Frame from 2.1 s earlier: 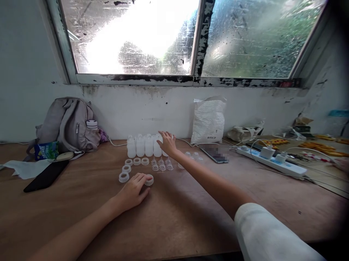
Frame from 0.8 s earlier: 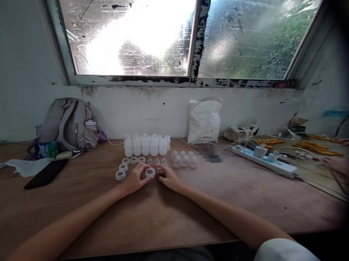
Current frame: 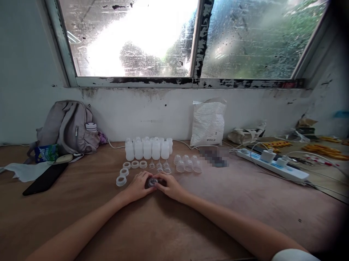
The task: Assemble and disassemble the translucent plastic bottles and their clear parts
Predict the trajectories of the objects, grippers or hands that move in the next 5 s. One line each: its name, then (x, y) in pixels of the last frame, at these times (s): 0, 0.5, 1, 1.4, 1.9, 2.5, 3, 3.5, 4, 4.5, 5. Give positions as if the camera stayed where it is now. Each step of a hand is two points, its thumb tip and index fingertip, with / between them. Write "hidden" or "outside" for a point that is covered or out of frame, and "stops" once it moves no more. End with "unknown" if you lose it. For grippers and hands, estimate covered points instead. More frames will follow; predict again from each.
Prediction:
translucent screw ring: (153, 182) (153, 179) (155, 176) (158, 176) (165, 177) (165, 175) (164, 175) (166, 176) stops
clear silicone nipple: (153, 182) (152, 177) (154, 171) (158, 172) (166, 173) (166, 171) (164, 173) (167, 174) stops
left hand: (156, 188)/(154, 179) (156, 185)/(155, 176) (153, 176)/(154, 175) (157, 176)/(157, 174) (163, 179)/(165, 177) (163, 177)/(164, 173) (163, 176)/(164, 174) (165, 173)/(166, 174) stops
right hand: (157, 184)/(152, 179) (155, 174)/(155, 177) (157, 167)/(157, 172) (159, 175)/(158, 173) (167, 180)/(165, 176) (167, 175)/(165, 173) (165, 175)/(165, 174) (167, 173)/(167, 174) stops

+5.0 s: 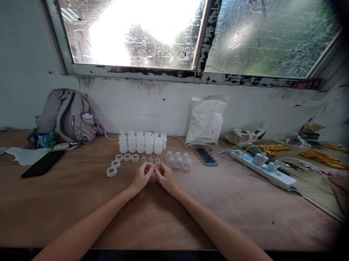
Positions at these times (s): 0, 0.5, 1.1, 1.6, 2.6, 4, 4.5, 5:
right hand: (156, 169)/(154, 169) (157, 170)/(155, 171) (156, 173)/(156, 166) (157, 171)/(156, 168) (156, 174)/(155, 171) (158, 174)/(157, 167) (159, 168)/(155, 164) (158, 144)/(158, 141)

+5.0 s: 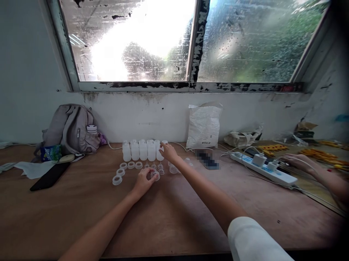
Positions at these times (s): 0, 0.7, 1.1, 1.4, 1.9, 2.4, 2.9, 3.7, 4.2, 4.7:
translucent screw ring: (155, 175) (151, 169) (155, 170) (155, 171) (155, 172) (155, 172) (155, 171) (157, 174) (152, 167) (151, 169)
clear silicone nipple: (155, 174) (151, 167) (155, 167) (155, 167) (155, 167) (154, 167) (155, 167) (156, 173) (147, 166) (146, 168)
translucent plastic bottle: (160, 152) (163, 176) (156, 182) (155, 183) (156, 184) (155, 184) (155, 183) (162, 178) (164, 170) (164, 170)
left hand: (157, 174)/(155, 172) (150, 167)/(151, 166) (154, 170)/(155, 167) (158, 175)/(157, 166) (158, 176)/(155, 167) (157, 177)/(154, 165) (152, 175)/(154, 167) (160, 179)/(155, 167) (151, 168)/(150, 160) (151, 168)/(152, 163)
right hand: (160, 150)/(160, 148) (164, 174)/(165, 163) (154, 189)/(155, 178) (154, 189)/(154, 179) (154, 188)/(153, 178) (154, 188)/(153, 179) (154, 188)/(154, 179) (158, 183)/(159, 175) (162, 174)/(167, 165) (166, 170)/(167, 173)

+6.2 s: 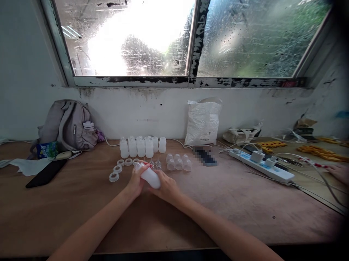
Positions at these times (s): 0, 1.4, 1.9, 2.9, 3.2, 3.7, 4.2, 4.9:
translucent screw ring: (142, 169) (141, 168) (151, 168) (160, 171) (160, 171) (160, 171) (160, 171) (160, 167)
clear silicone nipple: (138, 165) (138, 164) (151, 164) (159, 167) (160, 165) (160, 166) (160, 166) (165, 167)
translucent plastic bottle: (152, 178) (148, 181) (151, 179) (160, 182) (160, 183) (160, 183) (160, 183) (148, 169)
clear dome cap: (171, 165) (171, 165) (169, 168) (165, 160) (161, 164) (160, 165) (160, 166) (166, 167)
left hand: (149, 166)/(146, 165) (150, 167)/(147, 165) (160, 181)/(152, 164) (162, 193)/(165, 173) (162, 193)/(165, 174) (162, 193)/(165, 174) (163, 193)/(167, 172) (149, 167)/(147, 164)
right hand: (149, 188)/(152, 175) (158, 172)/(157, 171) (170, 168)/(168, 163) (166, 168)/(172, 156) (162, 171)/(164, 159) (162, 172)/(161, 161) (161, 173)/(162, 162) (167, 163)/(168, 163)

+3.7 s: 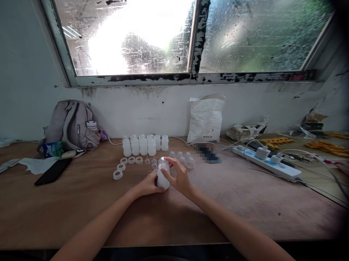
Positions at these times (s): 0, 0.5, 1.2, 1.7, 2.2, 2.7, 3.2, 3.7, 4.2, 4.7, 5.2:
translucent screw ring: (163, 168) (163, 169) (163, 165) (161, 165) (162, 166) (169, 174) (169, 178) (173, 182) (170, 181) (164, 162) (166, 146)
clear silicone nipple: (163, 163) (163, 163) (167, 165) (166, 163) (166, 165) (174, 174) (174, 179) (171, 171) (169, 164) (167, 158) (169, 141)
translucent plastic bottle: (163, 181) (163, 180) (151, 166) (151, 168) (151, 168) (156, 174) (157, 178) (160, 181) (158, 179) (157, 171) (161, 157)
clear dome cap: (163, 162) (163, 163) (168, 165) (167, 163) (168, 165) (175, 174) (175, 179) (178, 181) (176, 183) (168, 157) (169, 141)
left hand: (165, 190)/(168, 171) (166, 190)/(169, 169) (151, 164)/(150, 161) (149, 161)/(150, 166) (148, 162)/(149, 166) (154, 168)/(153, 169) (153, 170)/(153, 174) (157, 178)/(156, 177) (155, 175)/(155, 173) (157, 170)/(157, 168) (156, 173)/(156, 167)
right hand: (165, 169)/(164, 159) (164, 170)/(165, 160) (170, 160)/(170, 161) (169, 160)/(167, 160) (168, 163)/(167, 161) (171, 159)/(168, 167) (167, 168)/(164, 171) (166, 172)/(160, 180) (164, 170)/(163, 182) (168, 162)/(166, 161) (164, 150)/(167, 144)

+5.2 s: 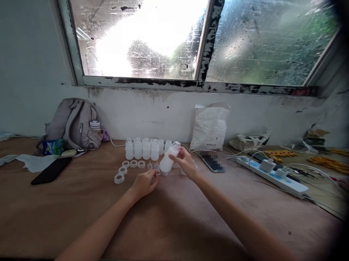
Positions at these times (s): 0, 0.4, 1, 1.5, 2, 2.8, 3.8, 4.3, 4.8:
translucent screw ring: (173, 152) (164, 147) stops
translucent plastic bottle: (166, 163) (163, 154) stops
clear dome cap: (176, 146) (164, 143) stops
translucent screw ring: (119, 178) (119, 178) (119, 178) (120, 179) (135, 176) (164, 176) (168, 170) (166, 174) (165, 180)
clear silicone nipple: (156, 173) (156, 173) (156, 173) (156, 173) (156, 173) hidden (163, 175) (164, 183) (164, 183)
left hand: (160, 179)/(161, 173) (153, 175)/(155, 175) (156, 178)/(158, 178) (125, 178)/(120, 169) (138, 179)/(136, 173) (165, 181)/(166, 171) (163, 181)/(166, 177) (162, 184)/(161, 187) (163, 184)/(164, 179)
right hand: (171, 156)/(173, 149) (162, 151)/(165, 145) (165, 184)/(161, 178) (165, 184)/(163, 183) (165, 183)/(163, 181) (164, 181)/(163, 171) (171, 172)/(172, 166) (167, 179)/(166, 168) (166, 177)/(167, 179)

